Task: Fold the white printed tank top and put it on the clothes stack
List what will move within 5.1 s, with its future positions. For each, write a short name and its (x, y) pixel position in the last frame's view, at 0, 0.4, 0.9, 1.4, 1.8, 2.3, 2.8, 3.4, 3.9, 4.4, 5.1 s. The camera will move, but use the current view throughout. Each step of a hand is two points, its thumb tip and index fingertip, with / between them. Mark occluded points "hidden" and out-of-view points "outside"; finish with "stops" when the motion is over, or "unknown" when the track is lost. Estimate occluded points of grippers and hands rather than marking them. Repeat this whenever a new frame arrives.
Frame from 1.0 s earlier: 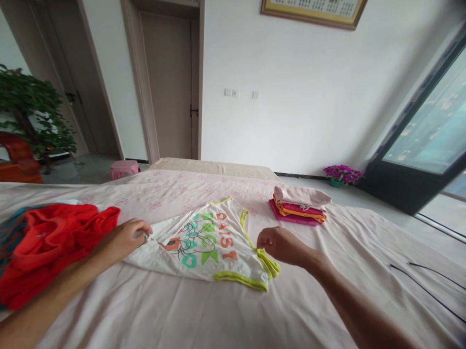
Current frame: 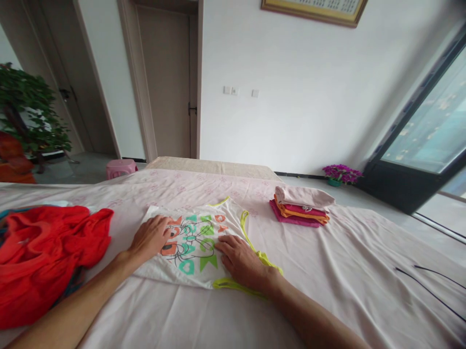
left hand: (168, 229)/(172, 223) (165, 221)/(160, 221) (165, 221)/(165, 213) (170, 223)/(174, 213) (171, 225)/(173, 215) (136, 261)/(140, 258) (139, 261)/(146, 238) (95, 312)/(93, 319) (183, 241)/(180, 230) (167, 241)/(169, 225) (159, 238)/(155, 226)
right hand: (223, 257)/(215, 249) (237, 203)/(237, 206) (237, 199)/(239, 200) (219, 209)/(218, 203) (233, 210)/(234, 202) (218, 281)/(208, 265) (224, 304)/(205, 292) (227, 314)/(212, 296) (228, 318)/(211, 295) (224, 259)/(215, 251) (225, 244)/(227, 228)

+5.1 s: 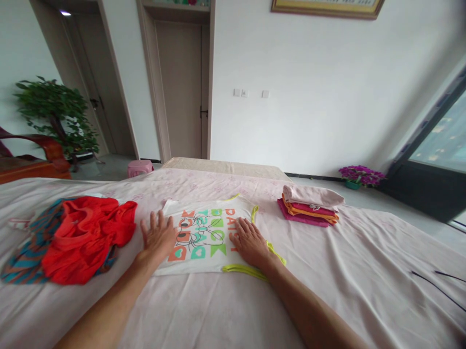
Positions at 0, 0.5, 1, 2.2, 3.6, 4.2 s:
left hand: (175, 227)/(171, 217) (199, 218)/(198, 208) (212, 210)/(213, 202) (190, 212)/(191, 203) (211, 202)/(211, 202) (208, 203)/(210, 200)
right hand: (233, 236)/(235, 222) (233, 237)/(235, 222) (233, 236)/(235, 222) (233, 236)/(236, 222) (247, 204)/(249, 198) (248, 204)/(249, 198)

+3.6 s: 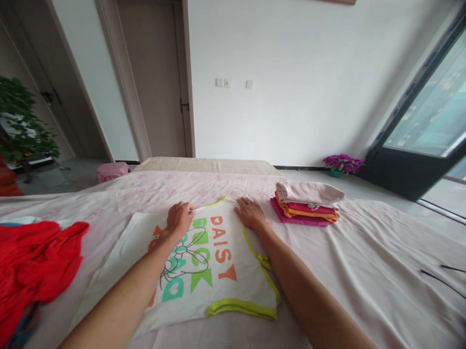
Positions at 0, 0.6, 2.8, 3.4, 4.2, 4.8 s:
white printed tank top: (189, 257) (190, 257) (177, 262) (177, 262) (182, 259) (182, 262)
left hand: (192, 211)/(193, 210) (189, 212)/(191, 207) (81, 346)/(83, 324) (85, 321)/(99, 307) (138, 333)/(151, 287) (138, 333)/(151, 288)
right hand: (237, 208)/(238, 200) (237, 208)/(238, 200) (220, 263)/(221, 243) (220, 263)/(221, 244) (265, 262)/(262, 250) (266, 264)/(266, 263)

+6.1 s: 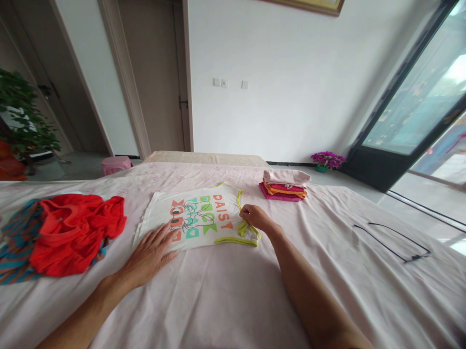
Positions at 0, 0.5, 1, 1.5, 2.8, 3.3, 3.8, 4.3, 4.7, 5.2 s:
left hand: (174, 252)/(178, 232) (174, 252)/(178, 231) (174, 251)/(179, 231) (174, 252)/(178, 231) (167, 251)/(171, 233) (131, 259)/(143, 258) (144, 233)/(145, 233) (151, 211)/(150, 212) (154, 212)/(152, 205) (175, 226)/(177, 212)
right hand: (243, 215)/(242, 217) (242, 221)/(240, 221) (243, 221)/(240, 220) (241, 221)/(240, 219) (250, 229)/(244, 221) (255, 244)/(240, 233) (248, 222)/(244, 221) (238, 200)/(238, 199) (243, 194)/(243, 196) (246, 217)/(239, 200)

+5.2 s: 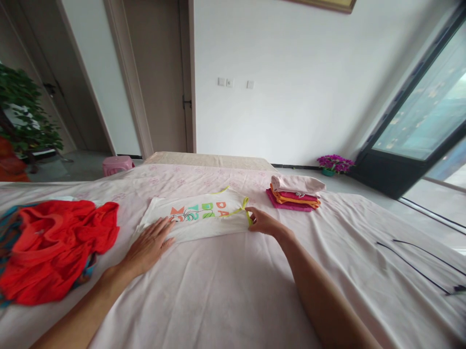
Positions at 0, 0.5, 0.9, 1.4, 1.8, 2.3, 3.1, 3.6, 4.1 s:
left hand: (172, 239)/(175, 223) (172, 240)/(176, 223) (174, 240)/(182, 224) (179, 240)/(188, 222) (179, 239)/(183, 221) (163, 206)/(167, 203) (161, 203)/(160, 199) unknown
right hand: (253, 230)/(245, 209) (256, 219)/(247, 209) (223, 228)/(222, 213) (228, 226)/(229, 211) (228, 226)/(229, 212) (240, 194)/(236, 192) (235, 193)/(233, 191) (241, 206)/(237, 204) (242, 216)/(238, 215)

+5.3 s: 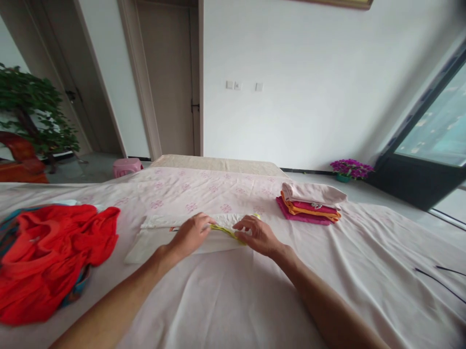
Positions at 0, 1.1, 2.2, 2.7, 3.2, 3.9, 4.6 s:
left hand: (206, 230)/(216, 226) (142, 229)/(147, 231) (180, 238)/(183, 222) (179, 238)/(183, 223) (179, 238)/(183, 223) (179, 238)/(183, 223) (173, 231)/(177, 229)
right hand: (239, 233)/(235, 230) (244, 233)/(235, 233) (242, 234)/(235, 223) (251, 241)/(243, 240) (251, 232)/(246, 232) (252, 231)/(243, 231) (243, 238)/(239, 241)

